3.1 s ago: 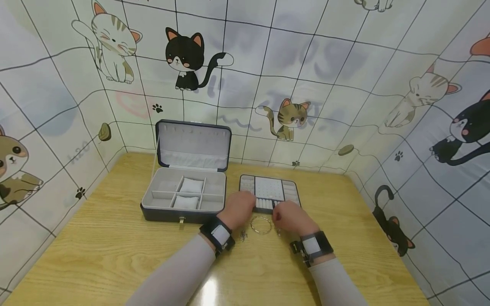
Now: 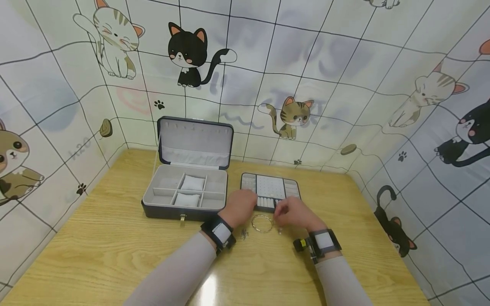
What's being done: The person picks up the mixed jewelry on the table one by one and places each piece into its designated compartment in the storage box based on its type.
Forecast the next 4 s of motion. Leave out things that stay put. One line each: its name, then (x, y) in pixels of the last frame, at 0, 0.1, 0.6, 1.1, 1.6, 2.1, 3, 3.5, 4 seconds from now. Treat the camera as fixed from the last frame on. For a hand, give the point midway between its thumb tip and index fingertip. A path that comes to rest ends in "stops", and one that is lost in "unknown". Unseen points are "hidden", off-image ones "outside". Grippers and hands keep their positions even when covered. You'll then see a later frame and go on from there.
small silver earring: (275, 216) (276, 214) (279, 205) (285, 198) (287, 196) (283, 193) (280, 195) stops
right hand: (279, 221) (279, 220) (282, 205) (289, 196) (290, 195) (287, 188) (283, 193) stops

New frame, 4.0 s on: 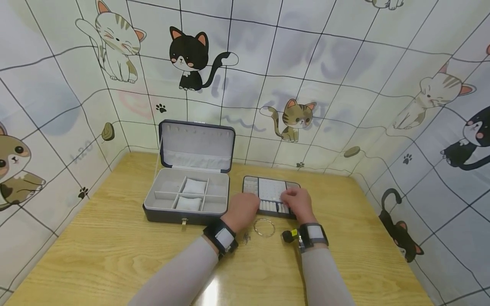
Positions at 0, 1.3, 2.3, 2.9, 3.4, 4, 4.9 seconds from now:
right hand: (285, 197) (288, 193) (290, 191) (292, 194) (289, 213) (285, 231) (283, 237)

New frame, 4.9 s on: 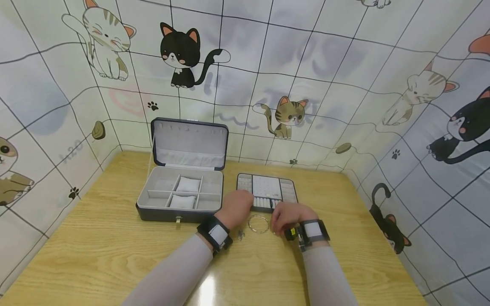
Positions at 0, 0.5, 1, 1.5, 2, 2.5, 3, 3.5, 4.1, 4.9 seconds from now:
small silver earring: (275, 231) (272, 229) (271, 226) (269, 223) (268, 217) (268, 209) (271, 198) (276, 191) stops
right hand: (277, 232) (279, 230) (279, 228) (274, 223) (271, 214) (272, 203) (274, 192) (280, 186) stops

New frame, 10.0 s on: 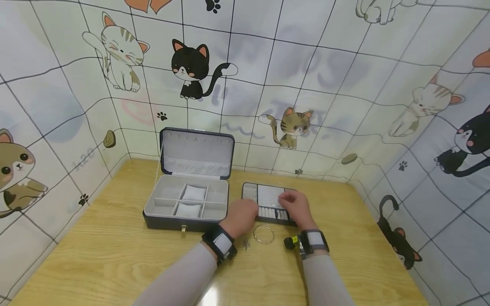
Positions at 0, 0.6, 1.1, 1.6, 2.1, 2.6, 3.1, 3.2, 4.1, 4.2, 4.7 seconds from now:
right hand: (282, 199) (297, 201) (293, 213) (288, 218) (275, 222) (269, 228) (267, 245) (268, 246) (268, 242) (268, 240) (272, 235)

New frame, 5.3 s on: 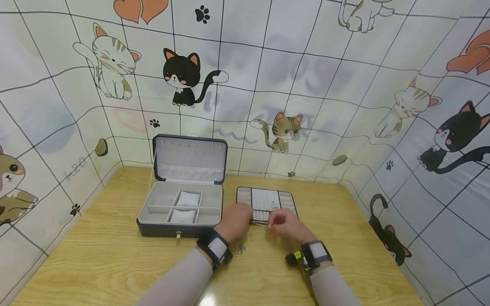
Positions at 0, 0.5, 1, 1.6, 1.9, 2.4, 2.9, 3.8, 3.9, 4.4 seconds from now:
thin gold bangle: (261, 222) (261, 217) (261, 217) (260, 219) (258, 220) (255, 221) (254, 220) (228, 209) (227, 208) (216, 202)
left hand: (250, 220) (250, 220) (252, 216) (255, 218) (253, 220) (252, 220) (250, 214) (228, 199) (226, 198) (215, 191)
right hand: (273, 229) (272, 224) (271, 224) (268, 228) (265, 230) (263, 231) (267, 225) (267, 223) (267, 223) (254, 224)

